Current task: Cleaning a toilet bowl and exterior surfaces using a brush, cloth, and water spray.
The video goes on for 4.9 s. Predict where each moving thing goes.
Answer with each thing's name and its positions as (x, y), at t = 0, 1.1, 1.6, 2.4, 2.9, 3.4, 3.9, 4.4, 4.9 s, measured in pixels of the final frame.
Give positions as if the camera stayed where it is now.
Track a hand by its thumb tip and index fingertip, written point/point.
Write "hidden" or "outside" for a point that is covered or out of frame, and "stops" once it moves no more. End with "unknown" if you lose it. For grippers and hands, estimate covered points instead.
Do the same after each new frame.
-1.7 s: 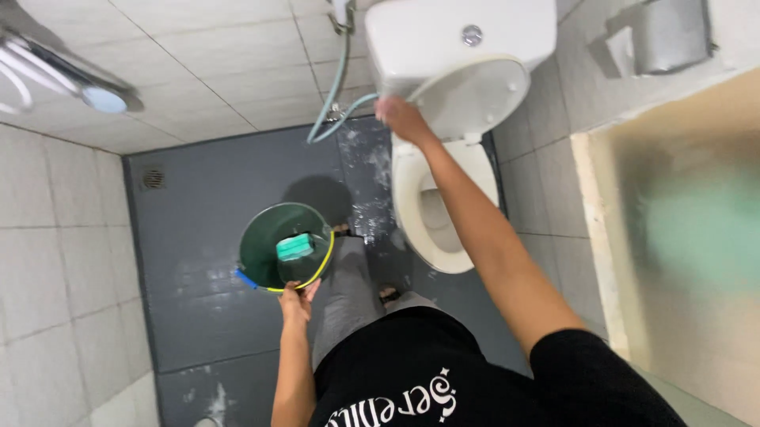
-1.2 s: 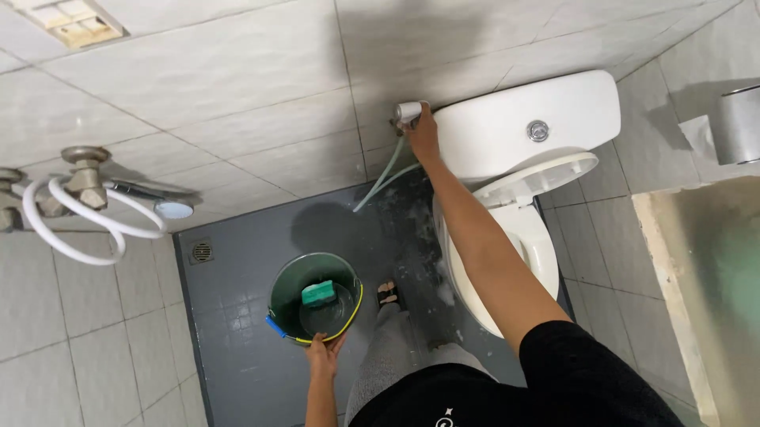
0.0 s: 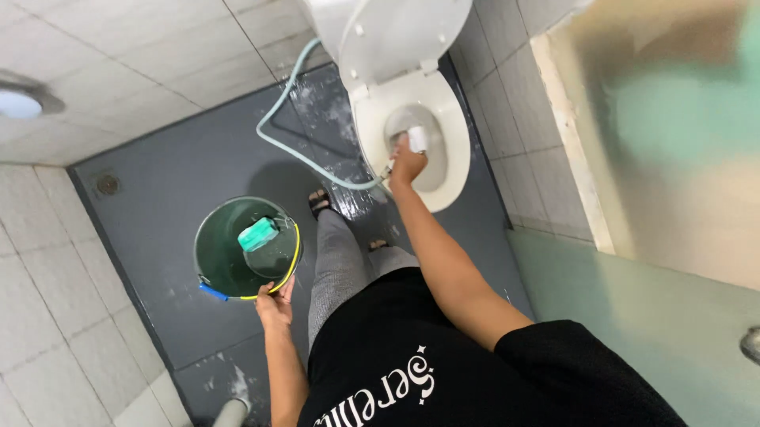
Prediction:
green bucket with yellow handle and sponge: (247, 248) (268, 335) (276, 337) (291, 365) (295, 362) (295, 363) (294, 364) (293, 358) (293, 349)
white bidet sprayer with hose: (413, 144) (486, 202) (483, 209) (501, 193) (500, 202) (555, 183) (559, 207) (498, 226) (451, 250)
left hand: (270, 284)/(274, 280) (297, 359)/(298, 350) (304, 362)/(304, 352) (321, 382)/(319, 371) (325, 379)/(322, 368) (323, 380)/(321, 368) (322, 383)/(322, 372) (319, 379)/(317, 367) (315, 379)/(314, 368)
right hand: (404, 132)/(401, 137) (472, 186)/(468, 195) (463, 193)/(462, 203) (478, 181)/(475, 190) (478, 192)/(477, 200) (524, 164)/(521, 173) (531, 183)/(526, 197) (478, 213)/(476, 222) (434, 240)/(433, 245)

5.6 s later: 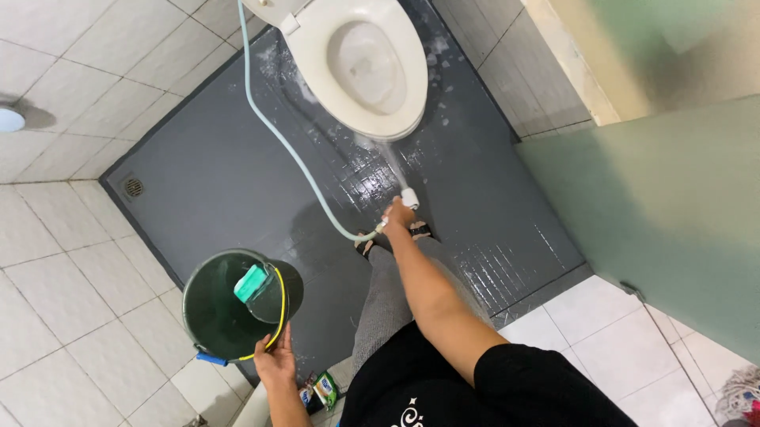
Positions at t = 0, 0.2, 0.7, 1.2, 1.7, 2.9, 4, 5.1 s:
green bucket with yellow handle and sponge: (239, 305) (238, 306) (239, 316) (251, 327) (258, 326) (251, 323) (290, 297) (286, 347)
white bidet sprayer with hose: (407, 200) (429, 199) (451, 150) (416, 173) (431, 183) outside (458, 8) outside
left hand: (265, 339)/(268, 334) (266, 338)/(270, 332) (270, 346)/(274, 340) (285, 355)/(289, 349) (292, 354)/(296, 348) (285, 341)/(285, 330) (328, 317)/(331, 310) (328, 352)/(327, 346)
right hand: (394, 197)/(392, 204) (416, 193)/(414, 199) (438, 147)/(436, 155) (402, 171)/(401, 180) (417, 180)/(415, 189) outside (442, 12)/(443, 26) (348, 6)/(354, 22)

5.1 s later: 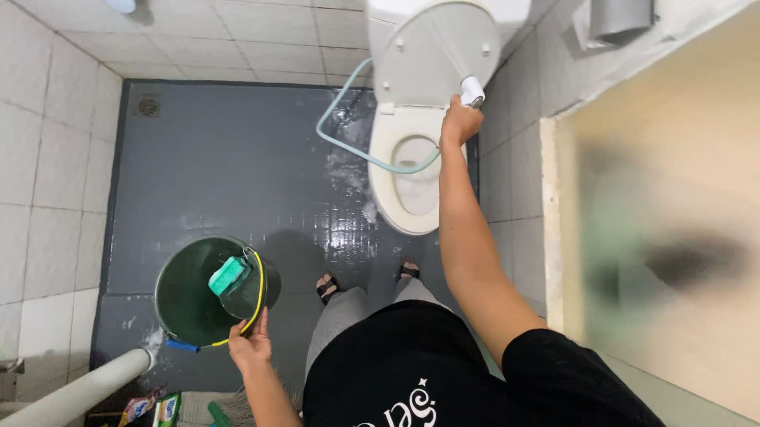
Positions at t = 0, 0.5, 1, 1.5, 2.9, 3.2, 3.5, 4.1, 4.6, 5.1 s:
green bucket with yellow handle and sponge: (214, 292) (191, 293) (183, 292) (190, 308) hidden (302, 248) (299, 234) (180, 268) (138, 214) (141, 190)
white bidet sprayer with hose: (471, 93) (426, 88) (416, 121) (378, 198) (520, 198) (507, 168) (438, 142) (318, 31) outside outside
left hand: (244, 321)/(246, 316) (216, 323)/(220, 319) (204, 324)/(210, 321) (210, 347)/(214, 349) unknown
right hand: (456, 95)/(452, 106) (410, 92)/(417, 102) (402, 120)/(406, 131) (367, 191)/(365, 200) (514, 191)/(512, 196) (501, 159)/(495, 170) (428, 132)/(429, 138) (310, 47)/(320, 41) outside outside

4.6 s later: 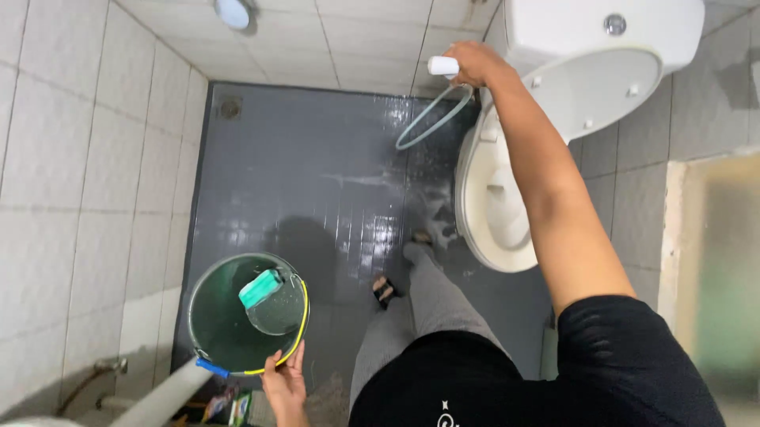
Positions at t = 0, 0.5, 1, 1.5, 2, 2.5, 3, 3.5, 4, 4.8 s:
green bucket with yellow handle and sponge: (249, 313) (256, 290) (269, 264) (258, 279) (232, 361) (269, 376) (294, 401) (327, 399) (320, 399) (310, 403)
white bidet sprayer with hose: (445, 66) (464, 36) (453, 50) (473, 28) (473, 28) hidden hidden hidden hidden hidden
metal faucet handle: hidden hidden hidden hidden hidden hidden outside (19, 326) (19, 326) (18, 270)
left hand: (276, 353)/(279, 355) (286, 323)/(291, 315) (297, 299)/(294, 291) (292, 312)/(284, 304) (269, 390)/(265, 380) (300, 390)/(301, 381) (317, 394)/(315, 386) (347, 388)/(344, 384) (337, 387)/(336, 384) (326, 393)/(329, 389)
right hand: (453, 86)/(443, 65) (470, 43)/(459, 16) (461, 58)/(448, 49) (488, 16)/(491, 13) (419, 114)/(437, 129) (176, 296)/(188, 287) outside (122, 156)/(112, 139) (111, 151)/(106, 154) (49, 204)/(39, 204)

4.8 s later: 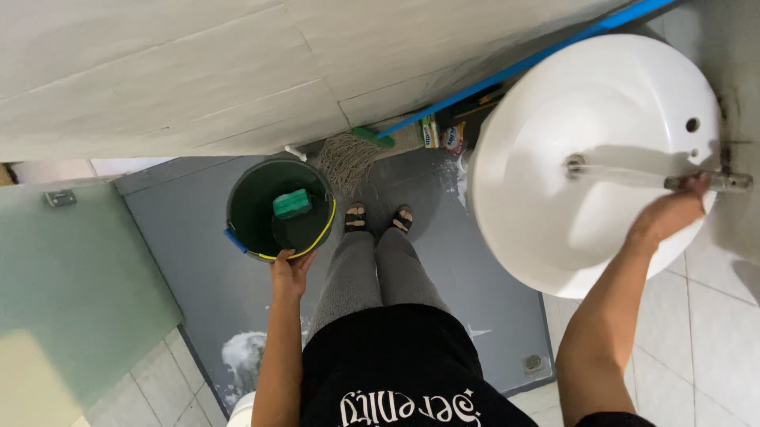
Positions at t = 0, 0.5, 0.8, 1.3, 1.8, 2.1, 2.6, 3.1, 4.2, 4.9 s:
green bucket with yellow handle and sponge: (280, 210) (317, 195) (260, 229) (253, 234) (249, 226) (367, 247) stops
orange cloth: outside outside outside outside outside outside outside outside outside (514, 99)
metal faucet handle: (729, 183) (758, 230) outside outside outside outside outside outside outside outside
left hand: (292, 250)/(288, 246) (291, 248)/(293, 242) (288, 264)/(279, 255) (309, 264)/(315, 264) (304, 256)/(314, 249) (306, 276)/(318, 283) (343, 315)/(343, 302) (361, 206)/(358, 207) outside (512, 70)/(515, 72)
right hand: (699, 181)/(701, 167) (742, 233)/outside (623, 287)/(631, 286) (606, 319)/(610, 324) (656, 337)/(657, 333) (599, 319)/(606, 316) (474, 273)/(482, 257) (463, 190)/(472, 161) (504, 149)/(510, 139) (584, 22)/(586, 20)

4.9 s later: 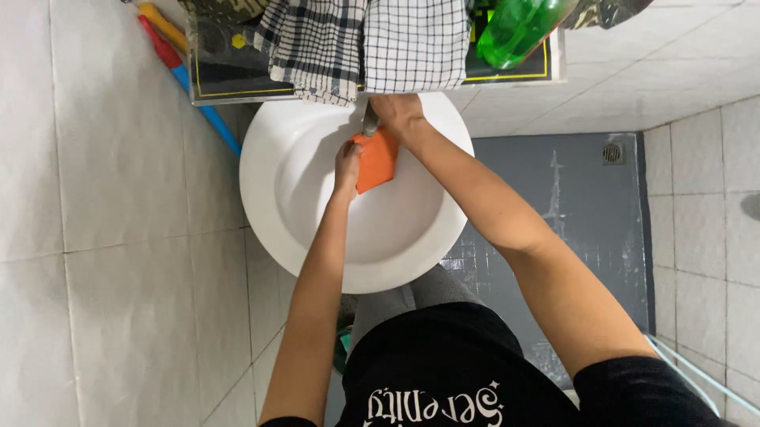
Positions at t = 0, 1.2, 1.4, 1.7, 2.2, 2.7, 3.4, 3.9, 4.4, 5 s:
orange cloth: (374, 160) (378, 160) (375, 156) (375, 155) (374, 155) (370, 161) (370, 158) (346, 180) (362, 179) (367, 179)
left hand: (358, 145)/(362, 141) (374, 148)/(371, 145) (368, 144)/(366, 143) (366, 144)/(364, 140) (365, 145)/(362, 140) (363, 149)/(359, 145) (366, 146)/(362, 142) (344, 168)/(343, 164) (336, 162)/(342, 188) (355, 170)/(354, 163)
right hand: (379, 100)/(380, 95) (377, 103)/(379, 99) (376, 102)/(376, 96) (376, 101)/(376, 98) (379, 102)/(381, 100) (388, 106)/(391, 98) (385, 105)/(378, 99) (362, 171)/(358, 154) (370, 192)/(355, 185) (391, 193)/(393, 191)

